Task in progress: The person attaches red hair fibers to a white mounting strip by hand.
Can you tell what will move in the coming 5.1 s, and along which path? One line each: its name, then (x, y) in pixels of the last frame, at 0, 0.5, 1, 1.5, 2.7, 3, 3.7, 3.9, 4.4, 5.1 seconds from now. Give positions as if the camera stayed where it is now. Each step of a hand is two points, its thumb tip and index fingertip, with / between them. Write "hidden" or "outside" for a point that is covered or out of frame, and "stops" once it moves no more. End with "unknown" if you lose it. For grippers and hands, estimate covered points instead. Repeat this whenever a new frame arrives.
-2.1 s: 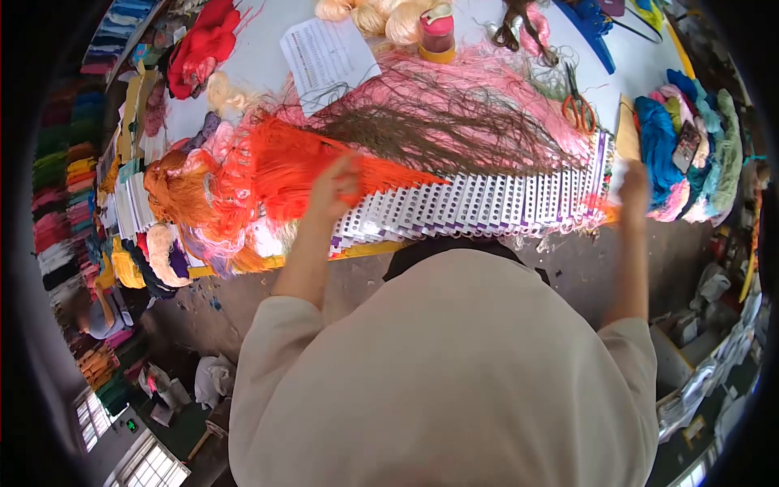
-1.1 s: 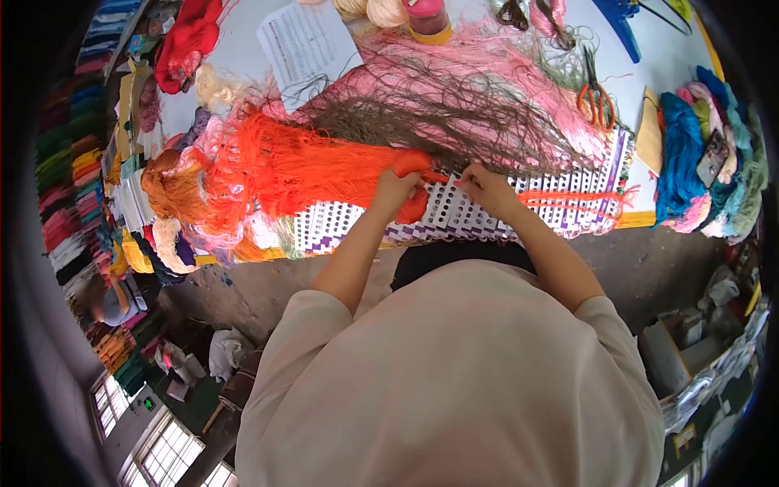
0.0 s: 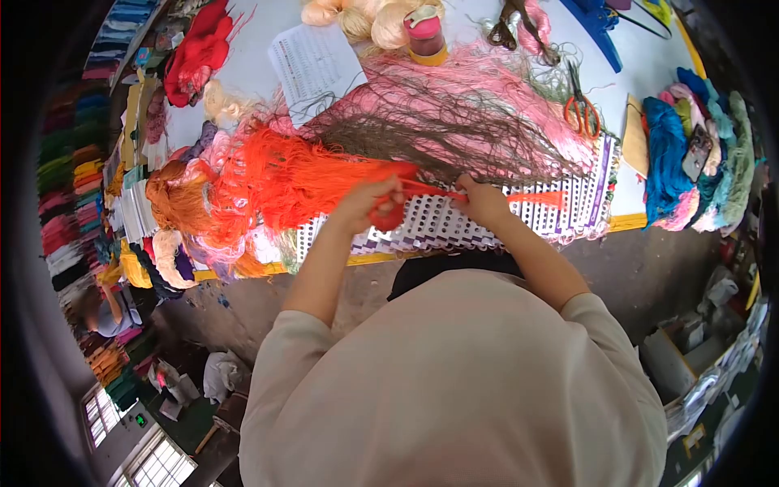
orange-red thread bundle: (347, 185) (278, 197) (294, 225) (282, 234) (288, 232) (290, 229) (290, 226) (292, 224) (294, 218) (292, 208)
thin orange-red thread strand: (487, 196) (378, 192) hidden hidden hidden hidden hidden hidden hidden hidden
left hand: (394, 179)/(398, 188) (296, 169)/(314, 167) (337, 194)/(391, 170) (345, 208)/(379, 197) (322, 199)/(372, 189) (345, 204)/(381, 185) (358, 204)/(370, 189) (361, 200)/(372, 186) (363, 191)/(384, 178) (355, 174)/(384, 161)
right hand: (455, 205)/(463, 188) (444, 207)/(455, 189) (378, 210)/(377, 196) (378, 222)/(376, 218) (395, 203)/(390, 201) (381, 212)/(378, 207) (386, 208)/(384, 207) (389, 205)/(387, 204) (403, 191)/(401, 192) (407, 177)/(402, 179)

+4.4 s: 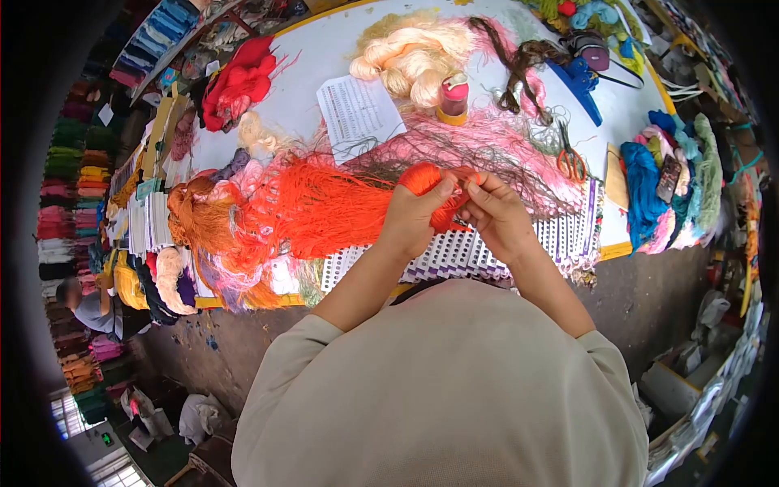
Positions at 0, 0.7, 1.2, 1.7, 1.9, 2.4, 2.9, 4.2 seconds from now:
orange-red thread bundle: (387, 200) (384, 193) (339, 191) (368, 200) (394, 215) (408, 215) (416, 210) (406, 186)
thin orange-red thread strand: hidden hidden (527, 185) (589, 231) (558, 230) (556, 231) (552, 227) (453, 185)
left hand: (451, 179)/(460, 175) (443, 169)/(459, 166) (269, 162)/(276, 161) (418, 202)/(427, 206) (471, 225)/(471, 234) (485, 227)/(484, 233) (476, 217)/(479, 220) (391, 170)/(402, 178)
right hand: (473, 184)/(470, 186) (475, 176)/(470, 178) (627, 182)/(622, 184) (560, 213)/(556, 210) (494, 220)/(495, 219) (492, 222)/(493, 220) (491, 226)/(492, 223) (515, 232)/(508, 221)

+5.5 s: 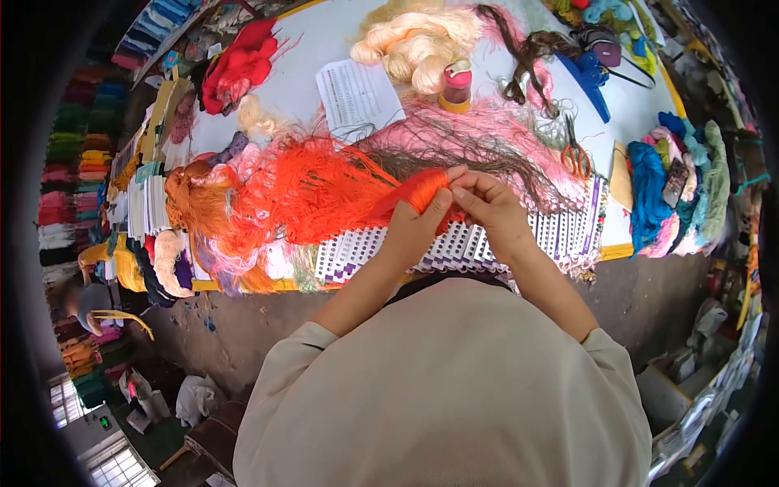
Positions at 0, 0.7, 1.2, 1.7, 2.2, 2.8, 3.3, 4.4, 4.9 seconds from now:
orange-red thread bundle: (389, 201) (355, 218) (348, 223) (348, 220) (361, 199) (374, 196) (411, 200) (421, 199) (406, 192)
thin orange-red thread strand: hidden hidden hidden hidden (513, 192) (607, 235) (566, 230) (559, 230) (528, 225)
left hand: (448, 187)/(460, 174) (397, 198)/(431, 192) (390, 207)/(423, 200) (401, 211)/(421, 204) (315, 170)/(323, 169) (431, 198)/(438, 200) (487, 220)/(484, 228) (489, 210)/(490, 216) (461, 205)/(461, 211)
right hand: (459, 189)/(456, 189) (442, 202)/(437, 204) (425, 217)/(421, 215) (427, 219)/(423, 218) (603, 198)/(593, 199) (566, 213)/(563, 208) (499, 217)/(499, 215) (495, 222)/(494, 218) (492, 229)/(497, 218)

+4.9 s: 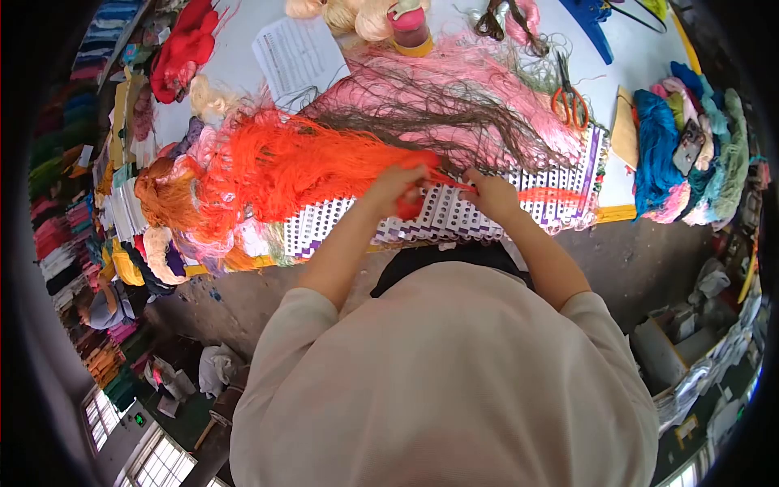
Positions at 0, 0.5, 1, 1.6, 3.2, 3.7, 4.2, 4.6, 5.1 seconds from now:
orange-red thread bundle: (353, 166) (296, 173) (302, 206) (289, 225) (237, 204) (364, 166) (387, 166) stops
thin orange-red thread strand: (505, 192) (387, 169) hidden hidden hidden hidden hidden hidden hidden
thin orange-red thread strand: hidden hidden hidden hidden (588, 193) (581, 197) (564, 191) (559, 196) (555, 194)
left hand: (421, 173)/(422, 180) (299, 152)/(315, 158) (336, 173)/(388, 150) (324, 189)/(376, 181) (189, 209)/(189, 208) (439, 172)/(442, 179) (473, 184)/(472, 189) (449, 176)/(450, 182) (466, 177)/(468, 181)
right hand: (462, 197)/(469, 181) (459, 198)/(465, 182) (391, 192)/(388, 179) (398, 196)/(392, 196) (694, 202)/(698, 210) (513, 175)/(513, 172) (482, 181)/(484, 178) (483, 183)/(484, 181) (480, 185)/(478, 180)

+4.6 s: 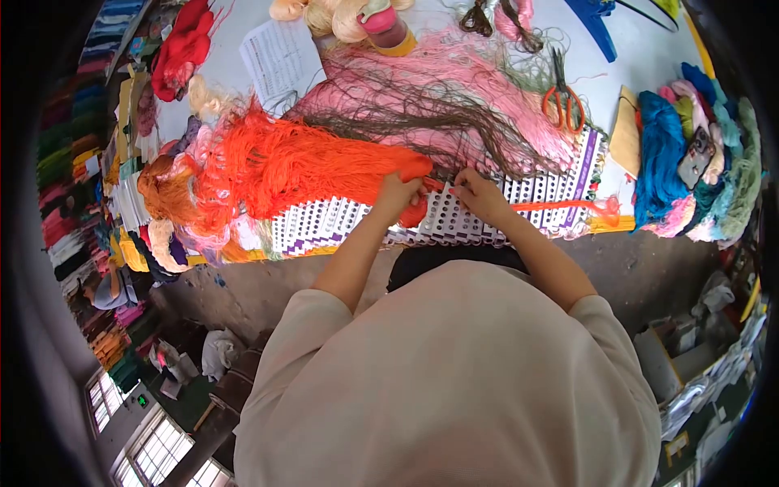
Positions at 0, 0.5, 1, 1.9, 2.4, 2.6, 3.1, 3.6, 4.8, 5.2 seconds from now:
orange-red thread bundle: (359, 173) (355, 171) (308, 174) (213, 238) (239, 242) (240, 242) (242, 241) (250, 239) (232, 197) (241, 180)
thin orange-red thread strand: (542, 206) (536, 204) (515, 205) hidden hidden hidden hidden hidden hidden hidden
thin orange-red thread strand: hidden hidden hidden hidden hidden hidden hidden hidden (493, 162) (603, 262)
left hand: (424, 182)/(426, 187) (438, 185)/(441, 188) (413, 186)/(409, 195) (228, 208)/(259, 177) (252, 220)/(299, 193) (256, 218)/(295, 206) (258, 215)/(302, 200) (279, 228)/(316, 190) (210, 174)/(210, 174) (247, 175)/(260, 166)
right hand: (457, 190)/(460, 187) (455, 191)/(455, 186) (443, 199)/(453, 184) (345, 208)/(347, 201) (304, 226)/(299, 220) (308, 216)/(306, 214) (307, 219)/(304, 216) (312, 219)/(312, 204) (652, 199)/(647, 201) (677, 221)/(671, 210)

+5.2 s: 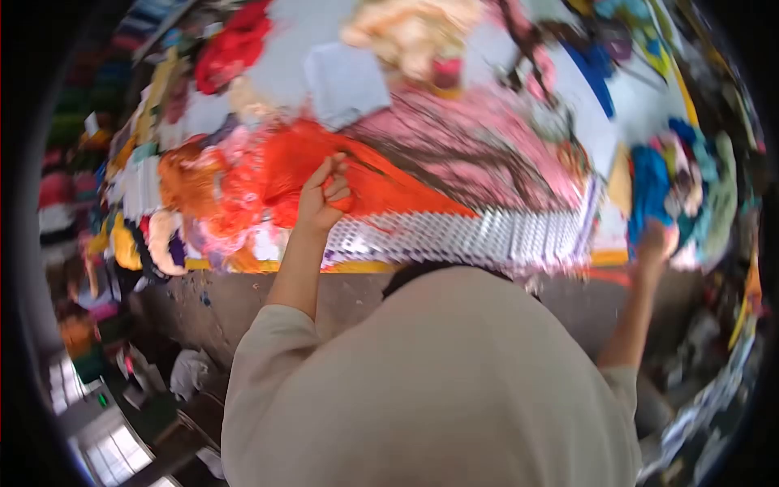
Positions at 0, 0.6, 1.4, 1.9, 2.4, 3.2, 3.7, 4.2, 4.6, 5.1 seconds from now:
orange-red thread bundle: (316, 164) (414, 189) (423, 188) (418, 192) (365, 161) (367, 158) (358, 163) (353, 164) (351, 170) (307, 166)
thin orange-red thread strand: (609, 275) (567, 229) (561, 232) (551, 233) (449, 184) hidden hidden hidden hidden hidden
left hand: (324, 161)/(339, 156) (489, 216)/(486, 224) (480, 200)/(478, 207) (489, 223)/(487, 221) (335, 128)/(348, 133) (423, 147)/(449, 138) (404, 133)/(448, 138) (417, 150)/(439, 147) (406, 150)/(433, 158) (217, 151)/(221, 148)
right hand: (665, 233)/(659, 227) (500, 214)/(502, 212) (499, 217)/(500, 212) (497, 222)/(498, 214) (494, 221)/(502, 211) (440, 158)/(438, 154) (431, 169)/(430, 166) (451, 163)/(445, 160) (458, 171)/(449, 171) (697, 291)/(695, 290)

